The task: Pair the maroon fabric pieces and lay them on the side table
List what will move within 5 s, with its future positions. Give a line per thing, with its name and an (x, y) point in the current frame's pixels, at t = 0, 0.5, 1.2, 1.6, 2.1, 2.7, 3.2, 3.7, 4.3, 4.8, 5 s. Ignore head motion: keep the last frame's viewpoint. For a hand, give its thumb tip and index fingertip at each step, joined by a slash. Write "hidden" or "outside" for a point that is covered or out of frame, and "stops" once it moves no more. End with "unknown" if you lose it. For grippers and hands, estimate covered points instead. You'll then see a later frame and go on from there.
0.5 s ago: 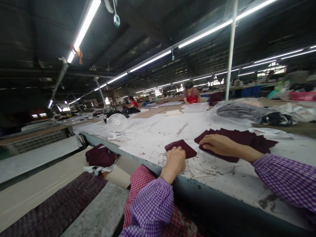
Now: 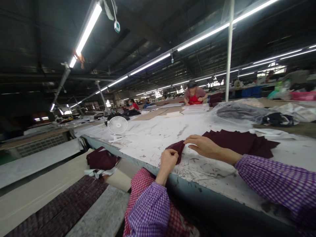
maroon fabric piece: (177, 149) (176, 147) (177, 147) (179, 151) (180, 151) (167, 146) (174, 146) (172, 147) (173, 144) (187, 132) (194, 127)
left hand: (176, 155)/(179, 155) (175, 149)/(176, 155) (179, 153)/(180, 155) (177, 155)/(179, 157) (179, 157)/(181, 158) (147, 144)/(146, 147) (163, 140)/(156, 142) (180, 158)/(181, 155) (180, 158)/(180, 155) (180, 158)/(181, 154) (179, 152)/(179, 151)
right hand: (191, 146)/(184, 145) (184, 158)/(175, 150) (184, 156)/(178, 154) (186, 146)/(181, 147) (186, 144)/(182, 145) (184, 156)/(181, 153) (184, 157)/(180, 154) (177, 145)/(173, 146) (167, 138)/(167, 140) unknown

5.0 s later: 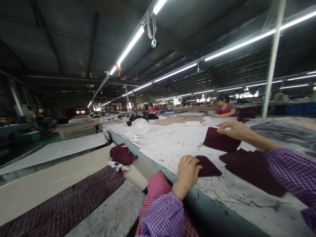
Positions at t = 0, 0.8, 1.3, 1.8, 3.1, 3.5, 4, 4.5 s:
maroon fabric piece: (221, 140) (221, 207) (226, 191) (230, 209) (232, 210) (230, 210) (229, 209) (227, 208)
left hand: (202, 164)/(201, 163) (207, 187)/(207, 177) (194, 150)/(200, 158) (221, 179)/(225, 180) (220, 181)/(226, 185) (211, 180)/(217, 184) (206, 179)/(210, 183) (196, 178)/(199, 178)
right hand: (217, 129)/(220, 132) (223, 181)/(209, 167) (231, 184)/(217, 173) (232, 178)/(225, 175) (236, 179)/(230, 181) (232, 182)/(226, 186) (235, 186)/(214, 182) (227, 183)/(204, 181)

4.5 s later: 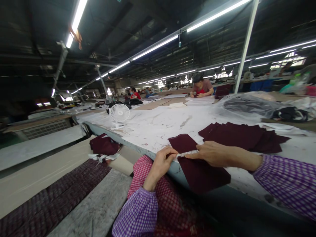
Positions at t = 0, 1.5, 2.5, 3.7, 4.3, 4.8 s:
maroon fabric piece: (202, 174) (234, 145) (231, 136) stops
maroon fabric piece: (183, 143) (201, 158) (202, 163) stops
left hand: (177, 155)/(180, 155) (193, 166)/(195, 170) (192, 150)/(197, 147) (194, 149)/(198, 149) (187, 150)/(189, 149) (188, 151)/(190, 151)
right hand: (204, 154)/(185, 156) (211, 140)/(207, 143) (208, 144)/(204, 147) (208, 143)/(199, 144) (202, 147)/(198, 150) unknown

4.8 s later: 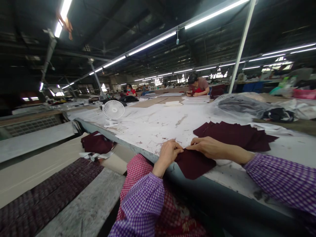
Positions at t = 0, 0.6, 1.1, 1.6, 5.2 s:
left hand: (182, 149)/(184, 149) (176, 151)/(177, 152) (172, 149)/(172, 150) (168, 149)/(170, 148) outside

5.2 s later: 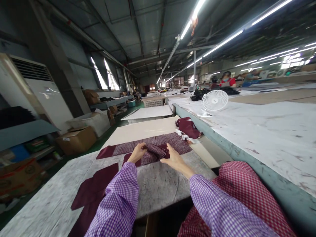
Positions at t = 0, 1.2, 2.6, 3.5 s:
stack of maroon fabric pieces: (154, 152) (155, 153) (142, 157) (160, 155)
left hand: (145, 150)/(147, 148) (156, 146)/(155, 145) unknown
right hand: (162, 161)/(167, 144) (159, 153)/(161, 147) (150, 158)/(151, 159) (169, 147)/(166, 143)

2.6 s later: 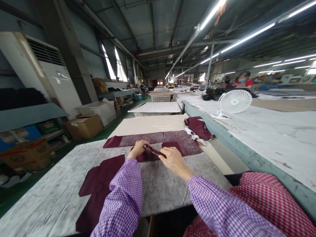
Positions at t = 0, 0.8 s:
stack of maroon fabric pieces: (152, 153) (175, 155)
right hand: (160, 155)/(161, 156) (187, 148)/(181, 142)

